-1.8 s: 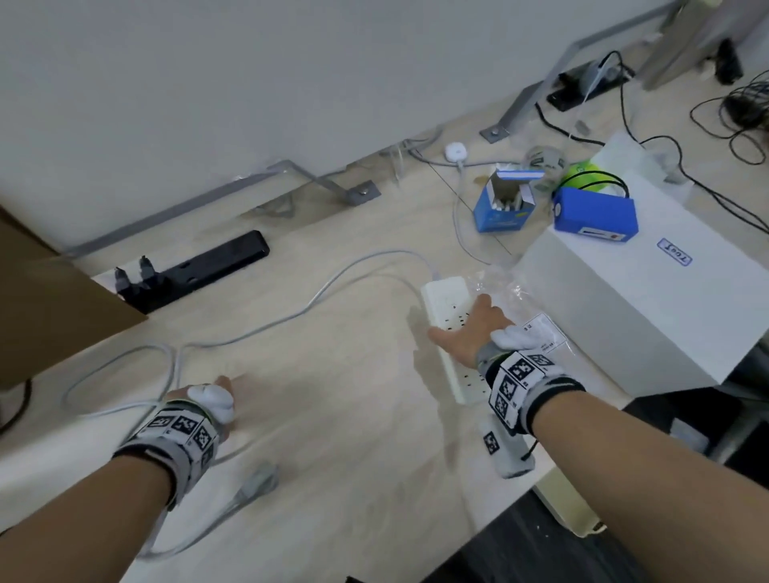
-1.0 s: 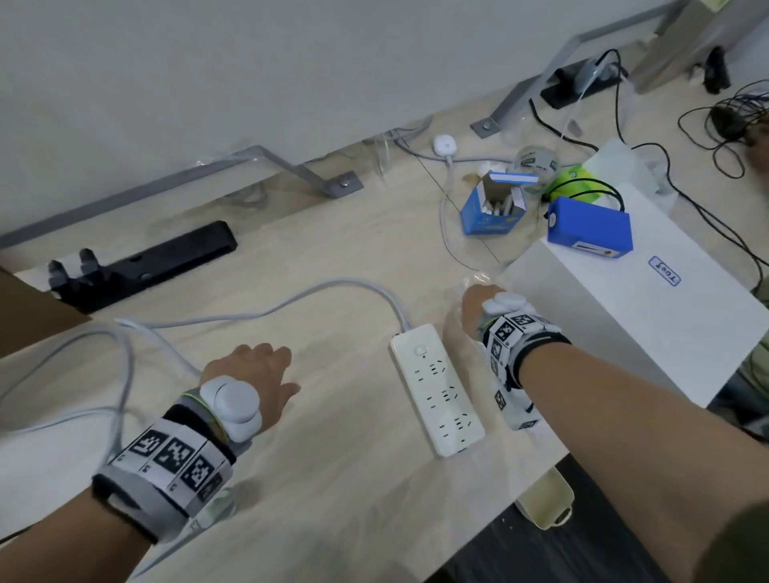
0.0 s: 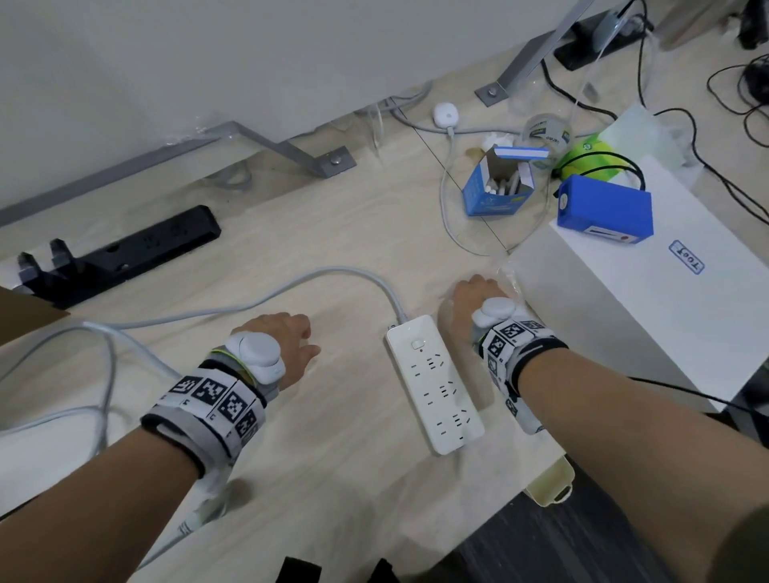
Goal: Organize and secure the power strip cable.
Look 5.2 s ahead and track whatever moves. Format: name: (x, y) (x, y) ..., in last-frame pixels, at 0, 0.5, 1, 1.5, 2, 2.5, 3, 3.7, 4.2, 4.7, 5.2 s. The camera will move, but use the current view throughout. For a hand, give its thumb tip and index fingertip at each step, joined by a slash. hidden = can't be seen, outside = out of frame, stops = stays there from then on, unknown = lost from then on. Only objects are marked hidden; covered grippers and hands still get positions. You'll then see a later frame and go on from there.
white power strip with grey cable: (434, 385) (434, 385) (434, 385) (427, 357) (419, 324) (417, 326) (415, 319) (407, 306) (408, 307) (413, 317) (419, 317)
white zip tie: hidden hidden hidden hidden (417, 193) (364, 156) (315, 183) (369, 132) (315, 146) (309, 154) (308, 161)
clear plastic bag of zip ties: (499, 355) (473, 297) stops
left hand: (319, 343)/(305, 333) (316, 319)/(303, 309) (250, 298)/(253, 284) (238, 299)/(229, 287) (183, 246)/(180, 261) (224, 226)/(179, 217) (291, 172)/(293, 176) (269, 160)/(281, 173) (272, 169)/(272, 179) (276, 181)/(278, 182) (306, 180)/(310, 194)
right hand: (464, 307)/(466, 299) (476, 244)/(483, 244) (363, 252)/(362, 245) (358, 238)/(362, 245) (397, 206)/(404, 211) (360, 156)/(347, 160) (318, 186)/(311, 188) (370, 144)/(364, 149) (316, 140)/(314, 149) (313, 171)/(312, 177) (306, 187)/(308, 201)

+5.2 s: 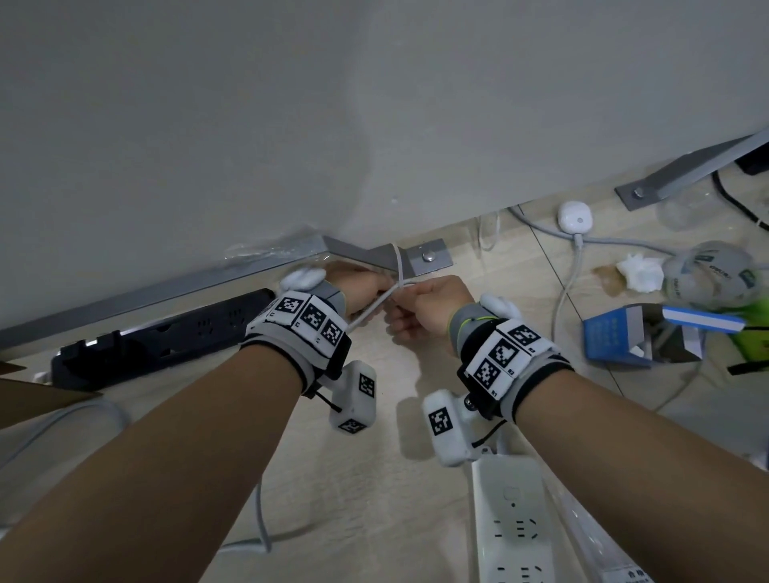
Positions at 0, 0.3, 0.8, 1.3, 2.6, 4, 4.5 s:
white power strip with grey cable: (512, 524) (515, 525) (510, 520) (510, 521) (509, 519) (496, 526) (493, 529)
white zip tie: (399, 264) (404, 264) (415, 259) (419, 259) (410, 255) (405, 263) (403, 261)
left hand: (392, 286)/(392, 302) (399, 274)/(396, 298) (402, 312)/(403, 301) (405, 285)/(419, 280) (416, 282)/(420, 288) (377, 287)/(371, 272) (378, 274)/(394, 278)
right hand: (391, 299)/(389, 313) (402, 291)/(404, 303) (422, 277)/(425, 287) (427, 265)/(425, 273) (409, 265)/(411, 265) (427, 298)/(428, 303) (408, 278)/(405, 298)

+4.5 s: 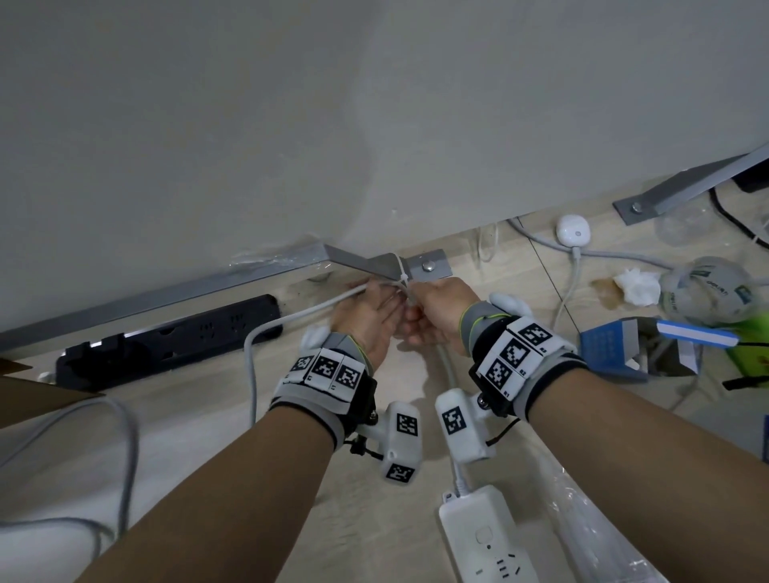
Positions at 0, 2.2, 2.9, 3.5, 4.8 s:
white power strip with grey cable: (487, 541) (486, 544) (488, 558) outside outside
white zip tie: (402, 272) (399, 267) (401, 269) (400, 294) (400, 294)
left hand: (378, 283)/(394, 288) (395, 278)/(399, 280) (339, 280)/(372, 291) (324, 405)/(301, 420) (241, 413)/(210, 381)
right hand: (407, 288)/(404, 307) (423, 303)/(424, 294) (421, 289)/(422, 277) (366, 382)/(385, 348) (347, 455)/(350, 430)

